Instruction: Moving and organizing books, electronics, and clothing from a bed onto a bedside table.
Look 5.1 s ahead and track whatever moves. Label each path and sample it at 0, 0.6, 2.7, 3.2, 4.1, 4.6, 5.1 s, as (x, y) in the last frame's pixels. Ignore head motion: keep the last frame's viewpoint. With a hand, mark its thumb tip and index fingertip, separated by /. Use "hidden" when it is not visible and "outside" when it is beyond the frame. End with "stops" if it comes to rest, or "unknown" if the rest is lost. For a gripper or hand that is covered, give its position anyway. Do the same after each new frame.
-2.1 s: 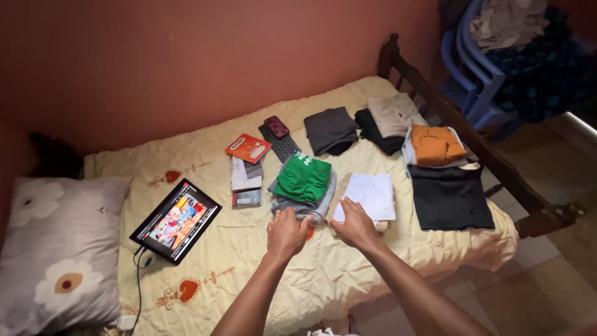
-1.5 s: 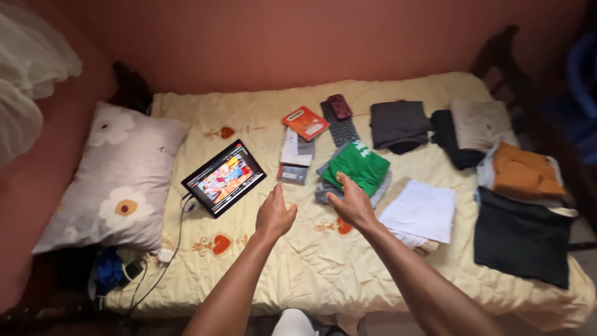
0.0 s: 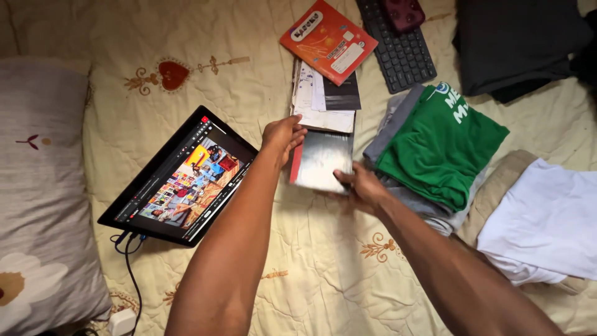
black counter book with red spine: (323, 159) (308, 223) outside outside outside outside outside
left hand: (299, 117)/(298, 123) (263, 205)/(259, 192) outside outside outside outside outside
right hand: (337, 170)/(335, 164) (378, 220)/(372, 221) outside outside outside outside outside

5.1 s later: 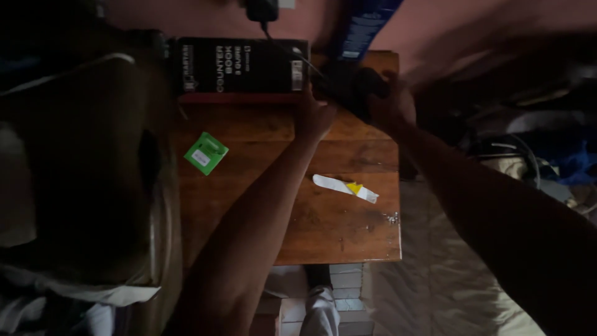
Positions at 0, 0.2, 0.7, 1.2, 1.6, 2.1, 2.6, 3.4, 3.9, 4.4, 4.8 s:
white and yellow paper strip: (345, 189) (345, 189) (345, 189) (334, 186) (275, 198) (244, 226) (228, 211) stops
small green packet: (206, 153) (206, 153) (206, 153) (206, 153) (196, 161) (224, 206) (188, 193) stops
left hand: (335, 105)/(313, 79) (338, 101)/(315, 70) (336, 107)/(320, 85) (312, 164)/(307, 159) (227, 191)/(204, 167) (221, 245)/(215, 221) (416, 251)/(433, 225) outside outside outside outside
right hand: (365, 100)/(388, 72) (364, 110)/(393, 79) (378, 110)/(395, 93) (351, 194)/(358, 172) (291, 212)/(292, 189) (259, 232)/(254, 216) (497, 282)/(531, 254) outside outside outside outside

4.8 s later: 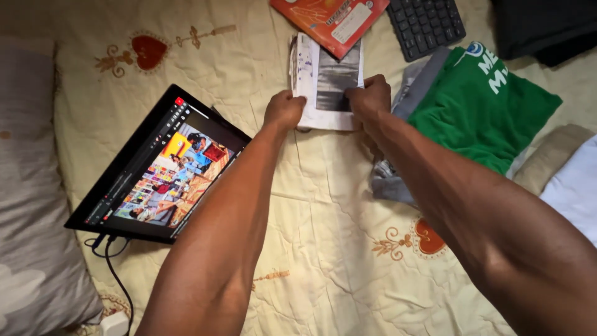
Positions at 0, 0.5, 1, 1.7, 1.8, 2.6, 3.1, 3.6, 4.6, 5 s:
worn white book with black leaflet: (326, 86) (317, 112) (253, 170) outside outside outside outside outside outside outside
left hand: (304, 102)/(300, 104) (293, 138)/(295, 132) (220, 172)/(227, 161) outside outside outside outside outside outside outside
right hand: (349, 90)/(362, 87) (330, 115)/(325, 101) (260, 182)/(254, 154) outside outside outside outside outside outside outside

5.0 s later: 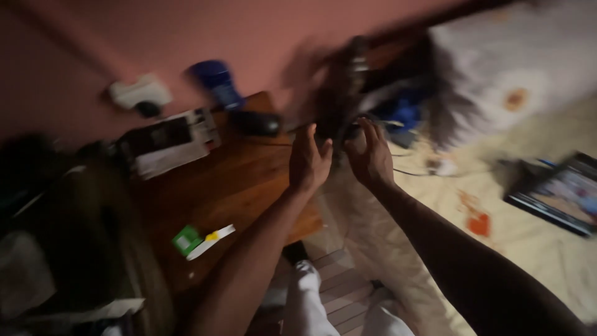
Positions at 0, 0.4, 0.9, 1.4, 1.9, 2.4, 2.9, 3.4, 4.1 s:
orange exercise book: outside outside outside outside outside outside outside outside (324, 223)
left hand: (331, 142)/(310, 122) (506, 164)/(505, 138) outside outside outside outside outside outside (282, 217)/(282, 199)
right hand: (346, 143)/(361, 119) (547, 187)/(583, 173) outside outside outside outside outside outside (353, 195)/(345, 186)

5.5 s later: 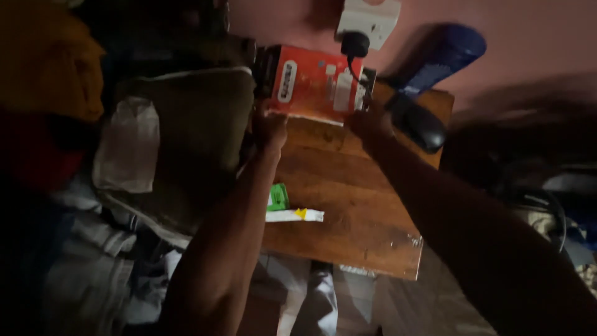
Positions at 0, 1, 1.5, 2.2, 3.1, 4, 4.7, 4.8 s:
orange exercise book: (315, 85) (323, 30) stops
left hand: (284, 113)/(273, 100) (571, 269)/(584, 250) outside outside outside outside outside outside
right hand: (344, 134)/(340, 126) outside outside outside outside outside outside outside

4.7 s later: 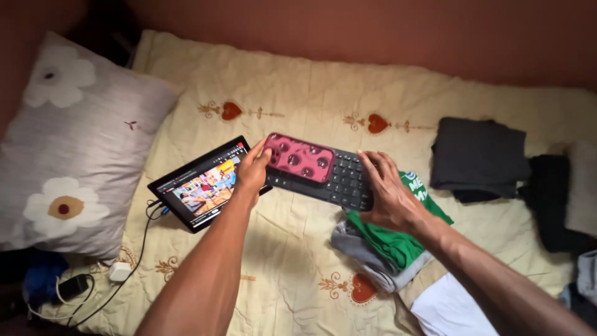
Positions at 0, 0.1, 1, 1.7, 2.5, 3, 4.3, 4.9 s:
black keyboard with maroon phone case: (317, 173) (314, 178) outside outside outside outside outside outside
left hand: (270, 150)/(267, 139) (260, 159)/(258, 147) outside/(140, 308) outside outside outside outside outside
right hand: (359, 214)/(364, 150) (355, 215)/(373, 149) (295, 266)/(286, 265) outside outside outside outside outside

